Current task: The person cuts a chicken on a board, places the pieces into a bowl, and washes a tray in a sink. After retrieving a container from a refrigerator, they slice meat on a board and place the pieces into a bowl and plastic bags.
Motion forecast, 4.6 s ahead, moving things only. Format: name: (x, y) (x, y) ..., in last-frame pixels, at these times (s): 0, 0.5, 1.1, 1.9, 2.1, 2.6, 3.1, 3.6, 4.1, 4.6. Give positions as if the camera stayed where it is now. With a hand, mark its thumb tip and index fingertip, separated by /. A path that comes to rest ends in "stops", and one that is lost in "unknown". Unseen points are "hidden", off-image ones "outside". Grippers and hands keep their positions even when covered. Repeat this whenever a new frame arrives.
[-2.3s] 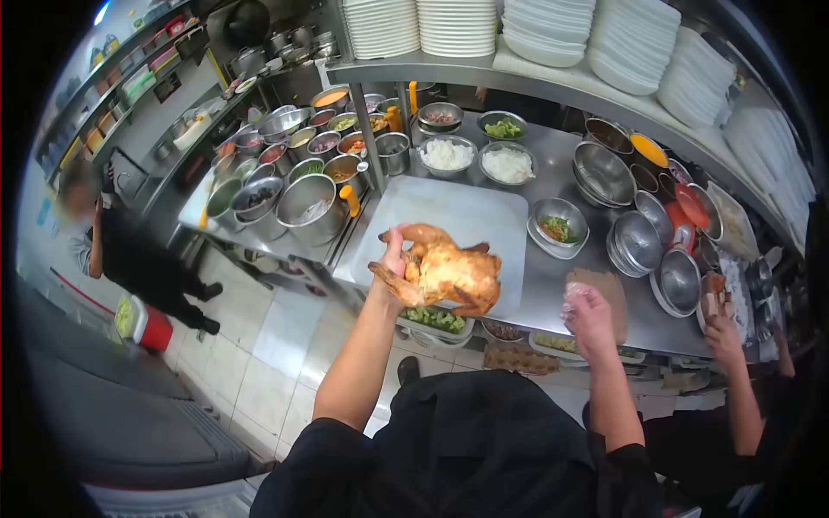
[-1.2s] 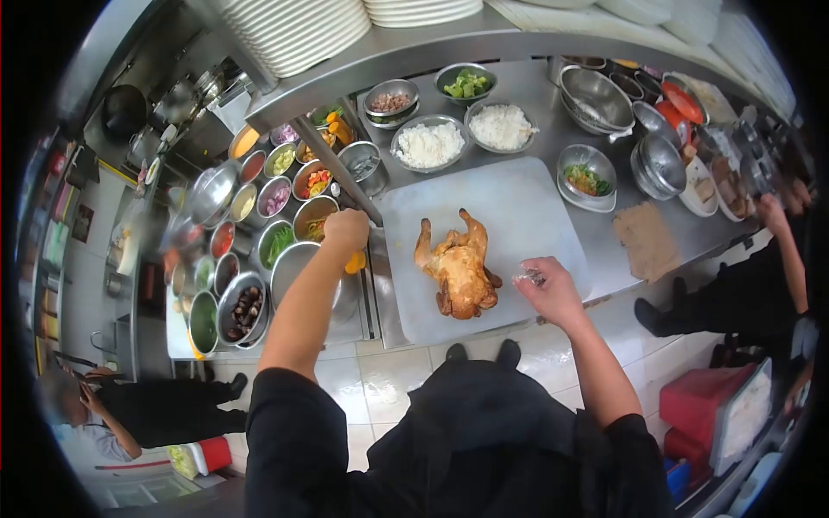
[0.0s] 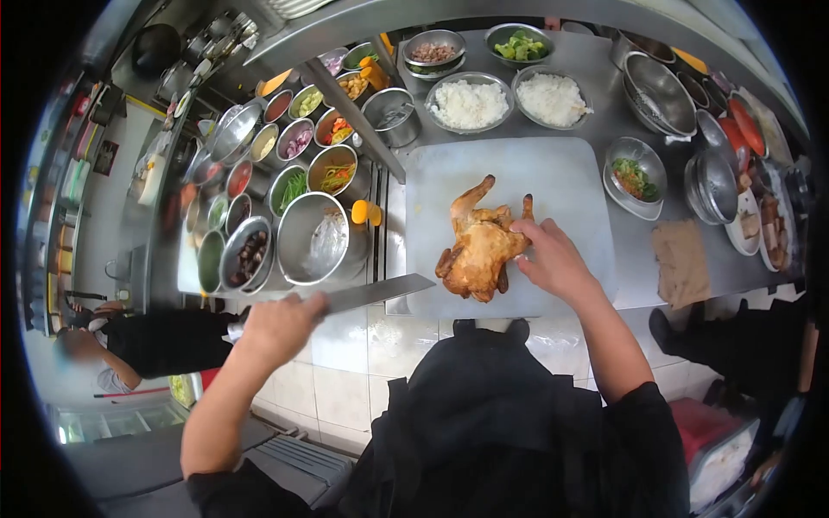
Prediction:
roast chicken: (482, 251) (477, 248) (479, 243) (491, 233) (491, 233) (491, 233) (491, 233) (494, 235) stops
large kitchen knife: (356, 298) (443, 261) (462, 251) (487, 227) (484, 230) (478, 234) (482, 230) (489, 230) (483, 233) (464, 262)
left hand: (312, 321)/(314, 303) (397, 313)/(391, 303) (415, 301)/(407, 296) (435, 263)/(437, 251) (431, 265)/(434, 253) (430, 273)/(433, 260) (435, 272)/(435, 262) (444, 270)/(440, 260) (424, 288)/(423, 281) (404, 320)/(401, 311)
right hand: (522, 263)/(516, 227) (506, 253)/(512, 227) (506, 251)/(509, 227) (519, 232)/(527, 214) (496, 158)/(518, 163) (454, 153)/(467, 160) (536, 202)/(554, 192) (533, 239)/(544, 223) (538, 244)/(550, 229) (538, 253)/(551, 235)

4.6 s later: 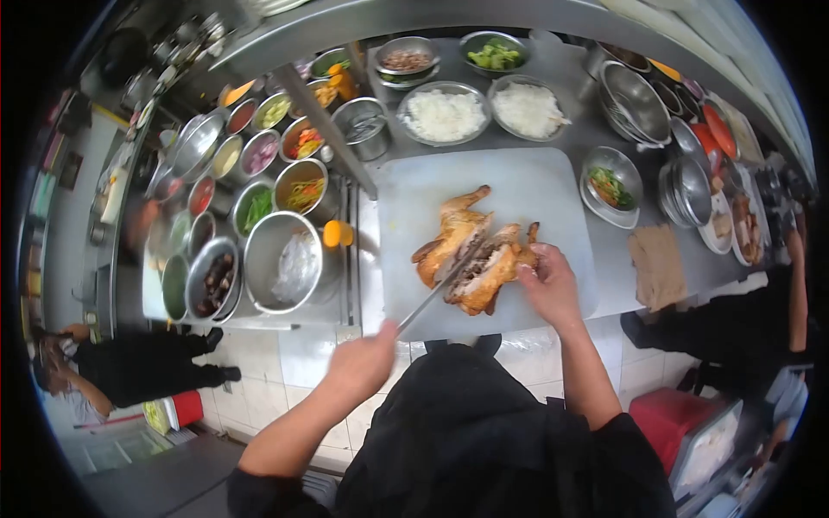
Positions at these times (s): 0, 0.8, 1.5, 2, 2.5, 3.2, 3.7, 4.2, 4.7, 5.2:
roast chicken: (469, 256) (463, 257) (460, 233) (462, 224) (465, 227) (688, 174) (707, 187) (698, 193) (702, 193) (719, 185)
large kitchen knife: (444, 281) (322, 336) (353, 171) (353, 171) (353, 171) hidden hidden hidden hidden hidden
left hand: (388, 347)/(384, 337) (311, 363)/(308, 350) (465, 283)/(441, 227) (461, 257)/(459, 210) (472, 266)/(459, 222) (705, 187)/(688, 148) (704, 193)/(703, 174) (685, 162)/(681, 154) (689, 170)/(683, 155) (703, 160)/(701, 150)
right hand: (520, 268)/(531, 250) (479, 267)/(525, 231) (511, 264)/(535, 236) unknown

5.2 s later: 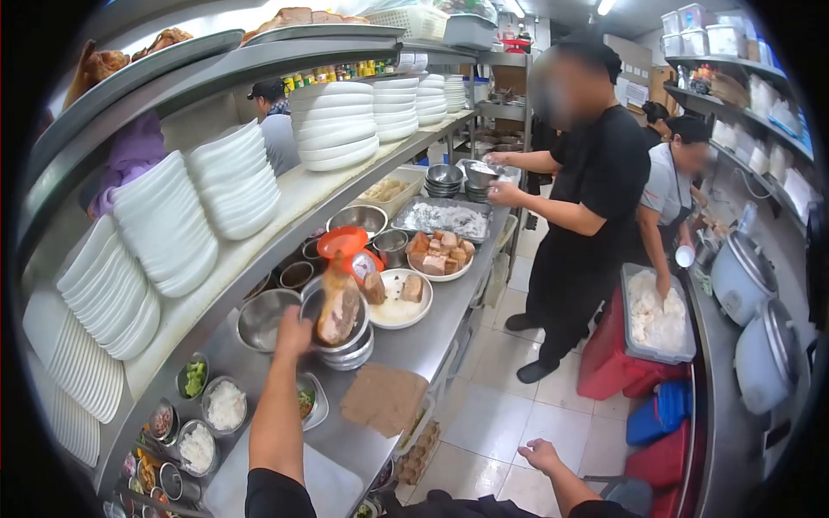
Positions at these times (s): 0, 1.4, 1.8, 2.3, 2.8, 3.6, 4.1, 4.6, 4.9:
roast chicken: (338, 308) outside outside hidden hidden hidden hidden hidden hidden
small steel bowl: (335, 320) outside outside hidden hidden hidden hidden hidden hidden
rectangular metal tray: (443, 219) (608, 295) (598, 342) (428, 516) outside outside outside hidden hidden
left hand: (304, 320)/(301, 313) outside outside unknown
right hand: (518, 451)/(530, 446) (609, 344)/(612, 340) (615, 417)/(615, 408) outside unknown

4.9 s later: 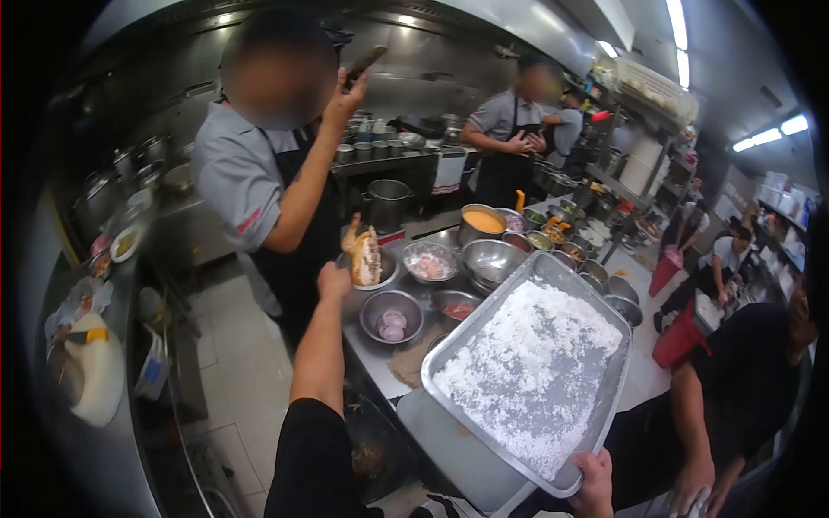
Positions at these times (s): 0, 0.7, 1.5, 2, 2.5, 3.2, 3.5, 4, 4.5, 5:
roast chicken: (364, 255) (399, 255) hidden hidden hidden hidden hidden hidden hidden hidden
small steel bowl: (369, 268) (396, 262) hidden hidden hidden hidden hidden hidden hidden hidden
rectangular metal tray: (528, 369) (545, 370) (502, 365) (572, 353) (543, 376) (467, 381) (465, 373) (450, 376) (414, 421) outside
left hand: (336, 272)/(336, 271) (364, 270)/(367, 274) (427, 308)/(410, 299) (472, 273)/(468, 274) (503, 298)/(519, 313) (427, 345)/(436, 354) (420, 339)/(428, 344) (415, 339)/(422, 349) (439, 354)/(447, 368) (471, 444)/(449, 466)
right hand: (579, 458)/(570, 436) (557, 449)/(551, 441) (563, 441)/(554, 429) (581, 440)/(578, 429) (499, 438)/(496, 438) (477, 416)/(464, 417) (482, 392)/(469, 396) (466, 386)/(447, 392) (348, 420)/(348, 436) (199, 458)/(211, 478)

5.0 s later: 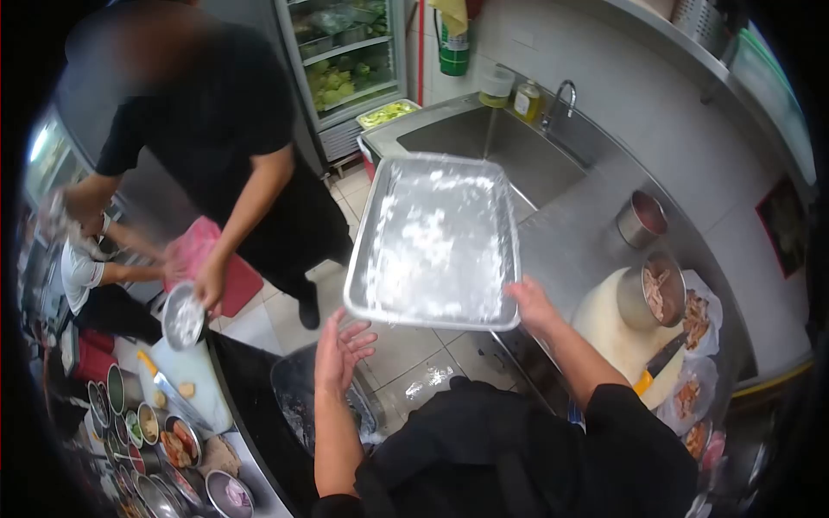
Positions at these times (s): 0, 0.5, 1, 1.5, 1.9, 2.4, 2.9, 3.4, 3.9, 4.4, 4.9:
rectangular metal tray: (435, 241) (491, 159) (491, 188) (501, 187) (502, 181) (492, 196) (500, 189) (491, 184) (482, 182) (483, 179) (489, 187)
left hand: (334, 319)/(347, 312) (376, 283)/(377, 288) (467, 175)/(455, 176) (476, 180)/(471, 180) (485, 172)/(477, 170) (478, 177)/(472, 179) (481, 181)/(476, 180) (478, 178)/(469, 167) (469, 182)/(465, 170) stops
right hand: (506, 288)/(498, 280) (500, 178)/(489, 178) (476, 198)/(473, 198) (508, 181)/(503, 189) (539, 178)/(533, 181) (548, 183)/(546, 185) (550, 185)/(547, 186) (550, 185)/(547, 185) (548, 186)/(546, 186) (530, 176)/(530, 179) (516, 170)/(515, 167)

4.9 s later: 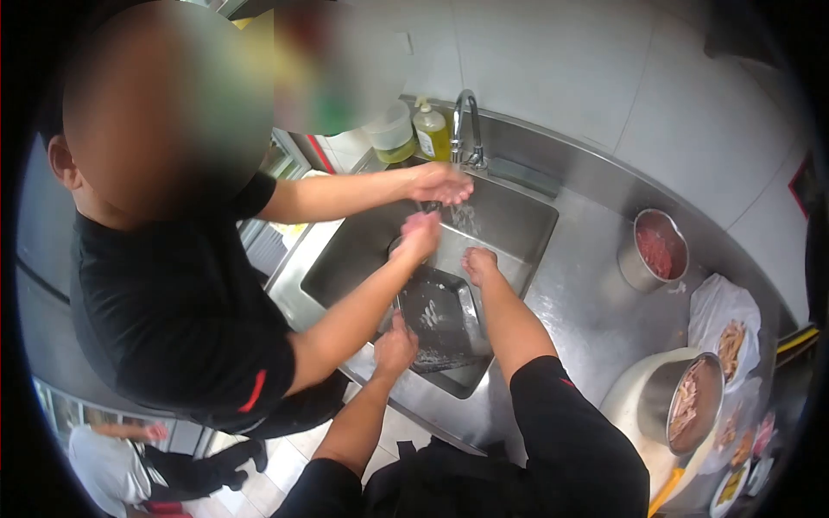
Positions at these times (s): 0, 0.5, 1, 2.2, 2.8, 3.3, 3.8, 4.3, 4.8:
rectangular metal tray: (440, 320) (433, 315) (420, 320) (431, 314) (433, 317) (431, 312) (433, 311) (451, 250) (451, 249)
left hand: (410, 334)/(393, 310) (410, 336)/(393, 310) (409, 335)/(395, 310) (410, 334)/(394, 310) (411, 333)/(394, 309) (412, 333)/(395, 310) (411, 333)/(394, 310) (457, 266)/(452, 257) (455, 228)/(443, 215)
right hand: (466, 249)/(463, 246) (462, 223)/(461, 221) (469, 212)/(466, 213) (445, 207)/(447, 207) (449, 202)/(447, 201) (455, 197)/(453, 198) (457, 193)/(449, 194) (442, 227)/(443, 228) (459, 220)/(470, 225)

